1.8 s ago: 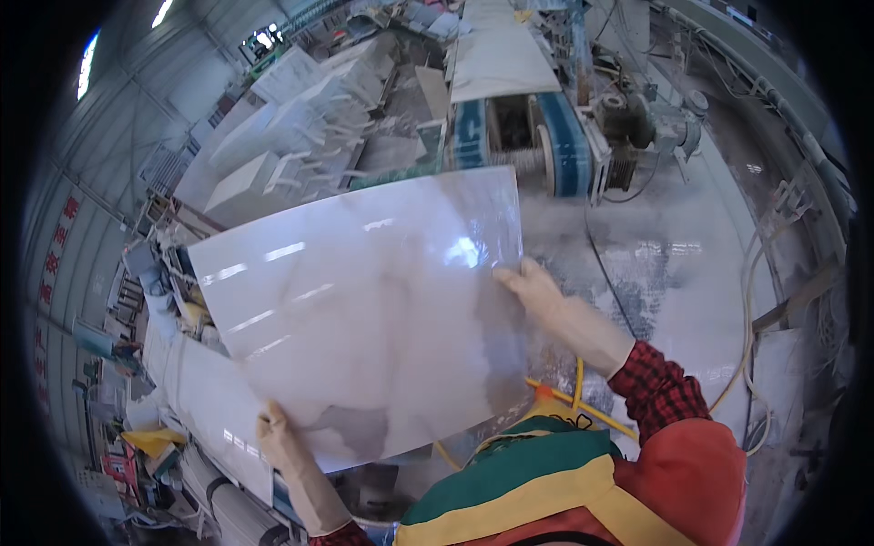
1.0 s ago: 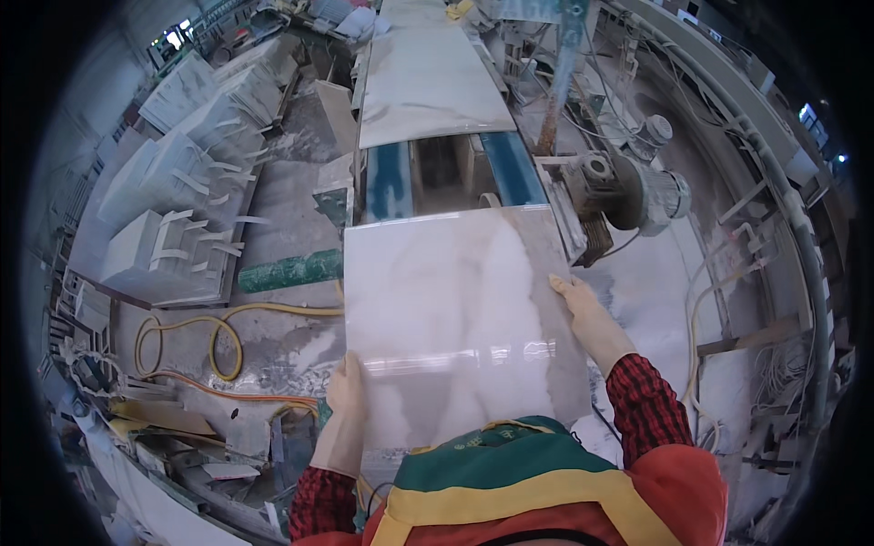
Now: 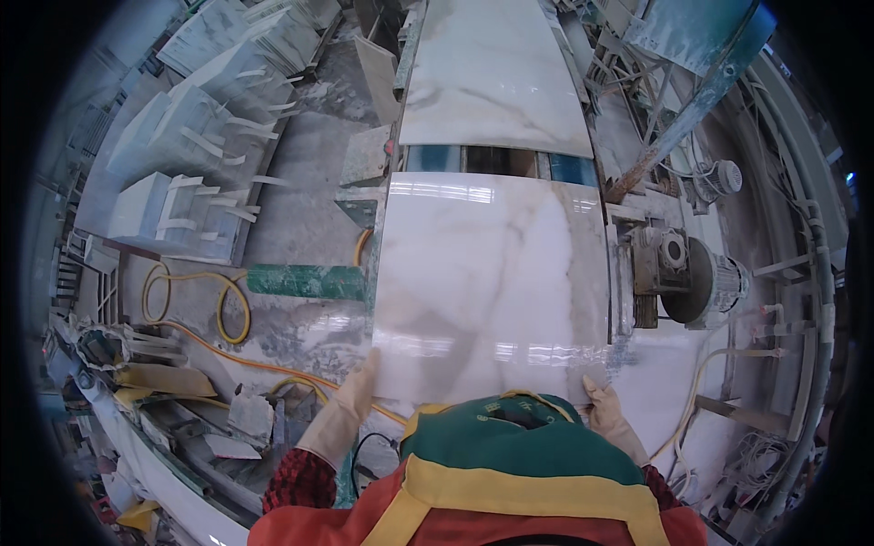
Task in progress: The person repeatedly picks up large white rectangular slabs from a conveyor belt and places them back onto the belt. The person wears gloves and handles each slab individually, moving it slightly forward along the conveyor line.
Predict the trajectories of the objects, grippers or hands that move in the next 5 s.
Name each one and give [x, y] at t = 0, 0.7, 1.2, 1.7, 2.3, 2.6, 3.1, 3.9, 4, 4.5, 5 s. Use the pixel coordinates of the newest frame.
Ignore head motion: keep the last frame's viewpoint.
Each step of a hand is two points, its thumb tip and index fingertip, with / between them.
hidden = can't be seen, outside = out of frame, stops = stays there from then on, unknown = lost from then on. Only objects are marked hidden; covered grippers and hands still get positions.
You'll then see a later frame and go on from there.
white marble slab with broad beige patches: [492, 281] [493, 242] [498, 232] [500, 230] [497, 229] [482, 226] [484, 205] [494, 170] stops
left hand: [375, 347]/[390, 355] [379, 315]/[385, 325] [382, 306]/[391, 320] [384, 296]/[393, 310] [350, 346]/[362, 358] [343, 424]/[356, 423] [403, 525]/[415, 523] outside outside outside outside
right hand: [586, 378]/[577, 372] [590, 337]/[584, 342] [590, 336]/[584, 337] [590, 324]/[584, 329] [530, 313]/[532, 308] [430, 314]/[417, 289] [470, 295]/[457, 277] [531, 325]/[530, 308] [457, 396]/[448, 384] outside [277, 529]/[261, 521]

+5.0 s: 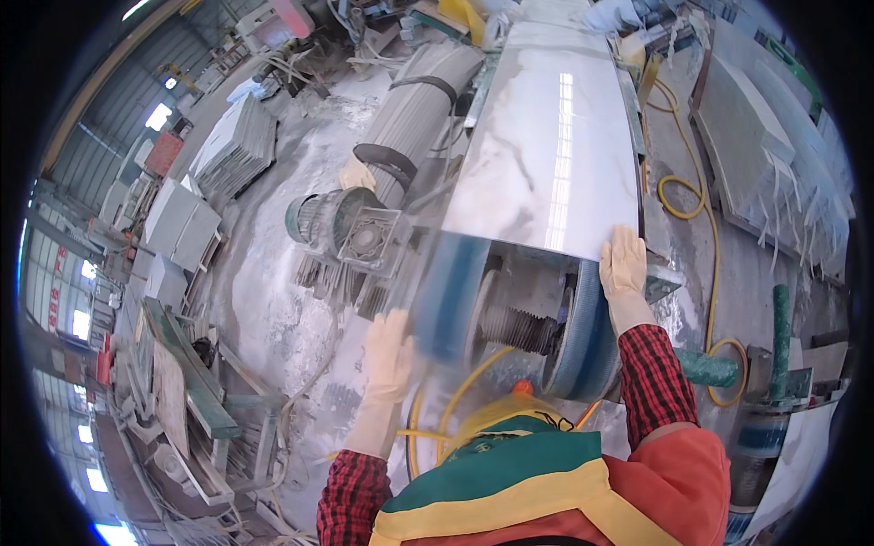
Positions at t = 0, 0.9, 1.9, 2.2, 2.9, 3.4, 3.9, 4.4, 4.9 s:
left hand: [410, 342]/[403, 312] [487, 245]/[484, 219] [478, 247]/[475, 228] [479, 247]/[475, 227] [475, 253]/[472, 233] [475, 257]/[471, 236] [475, 260]/[471, 239] [468, 267]/[466, 243] [471, 268]/[469, 246]
right hand: [606, 245]/[617, 226] [608, 265]/[618, 243] [604, 256]/[606, 248] [606, 257]/[608, 246] [605, 260]/[605, 252] [606, 265]/[606, 256] [606, 270]/[606, 261] [602, 274]/[605, 263] [600, 282]/[604, 268]

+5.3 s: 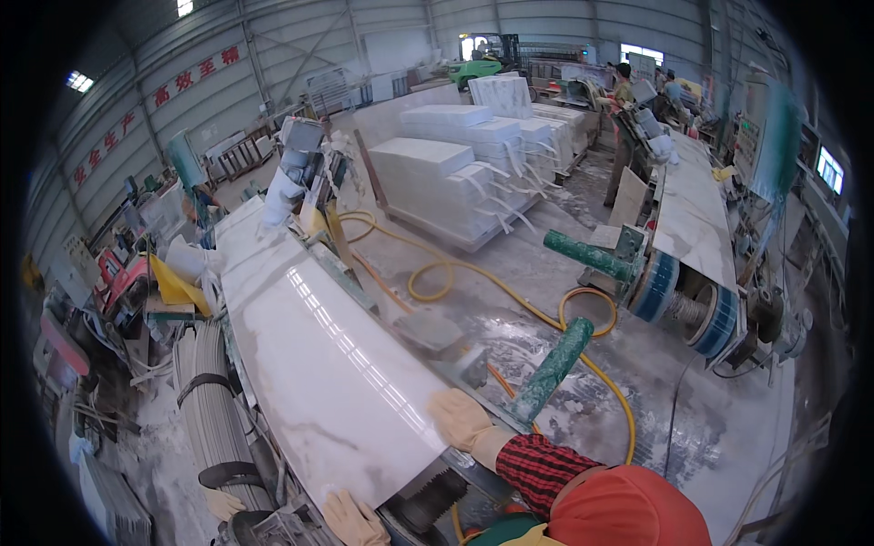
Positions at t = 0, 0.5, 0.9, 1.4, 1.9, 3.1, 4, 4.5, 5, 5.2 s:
right hand: [440, 418]/[431, 409] [444, 419]/[435, 413] [439, 422]/[432, 407] [420, 413]/[414, 391] [422, 411]/[414, 393] [431, 415]/[423, 398] [439, 413]/[428, 404] [442, 414]/[432, 406] stops

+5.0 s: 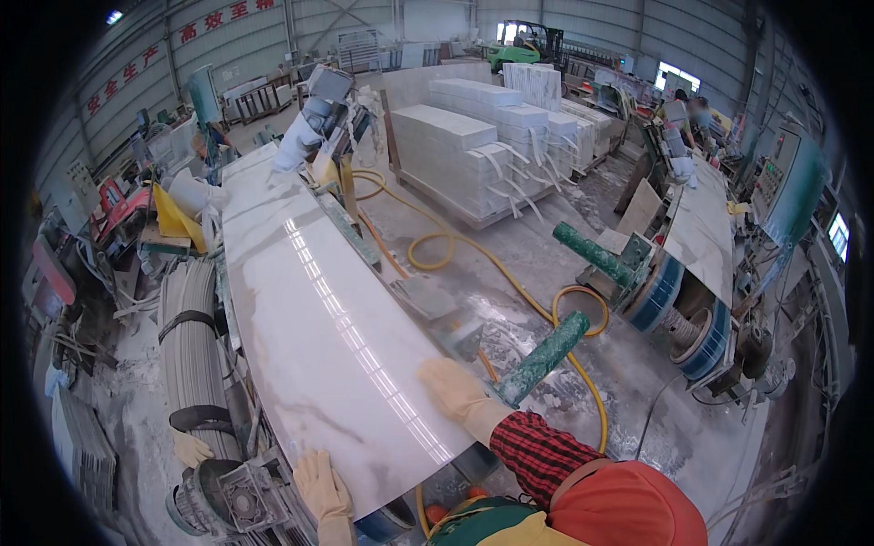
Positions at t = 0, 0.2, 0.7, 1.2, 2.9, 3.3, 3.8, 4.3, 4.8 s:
white marble slab with a thin gray vein: [362, 400] [362, 400] [362, 400] [362, 400] [362, 400] [362, 400] [362, 400] [362, 400] [375, 475]
left hand: [333, 474]/[324, 455] [334, 475]/[324, 456] [337, 478]/[325, 459] [338, 481]/[328, 463] [359, 501]/[343, 483] [354, 501]/[338, 482] [362, 493]/[346, 475] [367, 495]/[350, 476] [375, 512]/[359, 491]
right hand: [431, 388]/[423, 376] [432, 388]/[424, 376] [435, 393]/[426, 378] [437, 395]/[426, 380] [387, 341]/[383, 317] [414, 375]/[410, 345] [506, 456]/[502, 428] [515, 474]/[510, 465] [460, 479]/[450, 480]

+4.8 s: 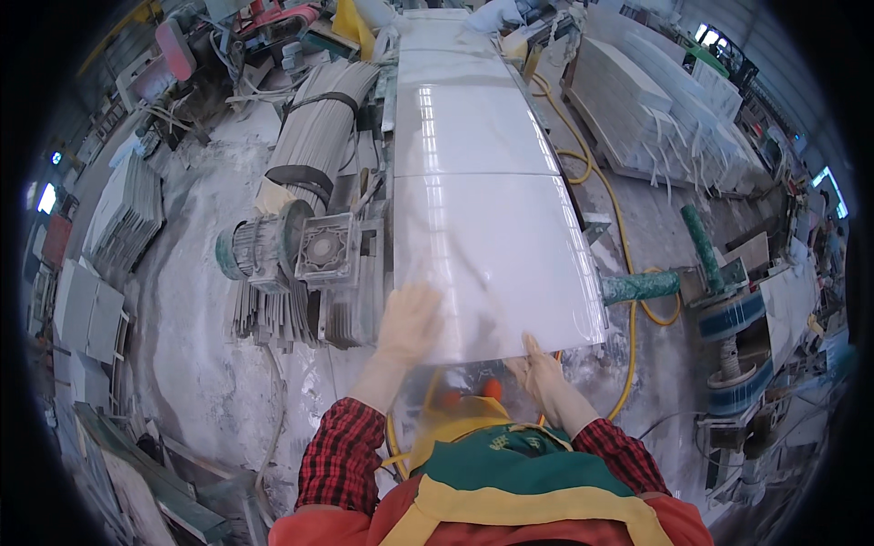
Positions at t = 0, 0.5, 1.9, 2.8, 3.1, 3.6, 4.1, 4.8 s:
white marble slab with a thin gray vein: [494, 265] [495, 300] [561, 290] [703, 353] [718, 358] [734, 355] [739, 352] [748, 343]
left hand: [440, 324]/[440, 296] [437, 348]/[442, 318] [526, 189]/[488, 180] [689, 286]/[670, 291] [709, 291]/[689, 290] [717, 298]/[699, 296] [721, 296]/[704, 293] [712, 300]/[701, 310]
right hand: [529, 337]/[513, 338] [531, 385]/[516, 385] [551, 389]/[553, 374] [719, 397]/[719, 402] [714, 410]/[720, 408] [720, 423]/[726, 417] [718, 422]/[707, 422] [724, 414]/[716, 413]

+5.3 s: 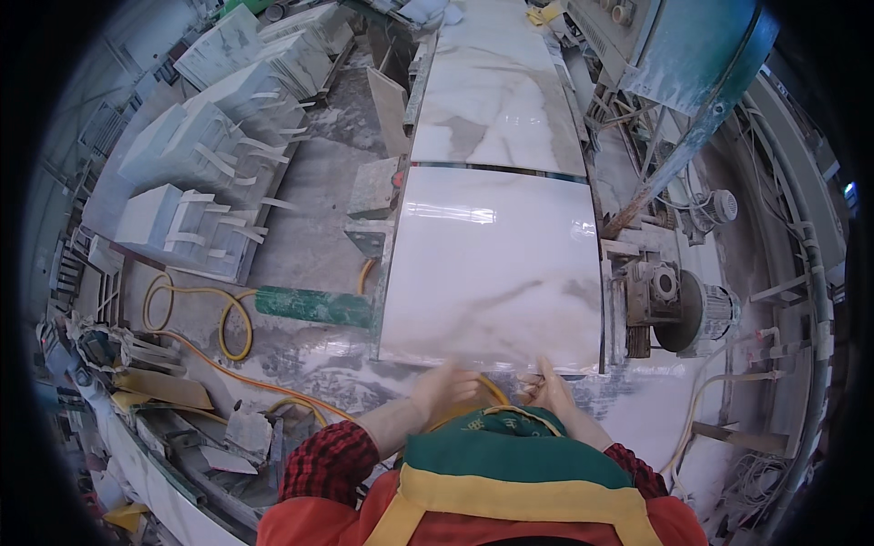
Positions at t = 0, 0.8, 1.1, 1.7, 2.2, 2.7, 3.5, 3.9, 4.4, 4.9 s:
white marble slab with a thin gray vein: [494, 265] [495, 254] [495, 256] [493, 248] [493, 250] [494, 241] [495, 231] [496, 229] [495, 226] [495, 221]
left hand: [451, 356]/[471, 374] [457, 333]/[480, 360] [459, 330]/[480, 360] [457, 329]/[476, 359] [456, 330]/[476, 357] [449, 311]/[447, 312] [455, 296]/[455, 271] [454, 293]/[456, 270] [458, 295]/[460, 261] [461, 289]/[468, 257]
right hand: [543, 355]/[526, 373] [550, 334]/[523, 357] [551, 336]/[524, 358] [548, 332]/[525, 353] [546, 331]/[522, 357] [551, 323]/[556, 309] [554, 298]/[566, 271] [556, 297]/[566, 272] [555, 295]/[565, 267] [553, 290]/[559, 257]

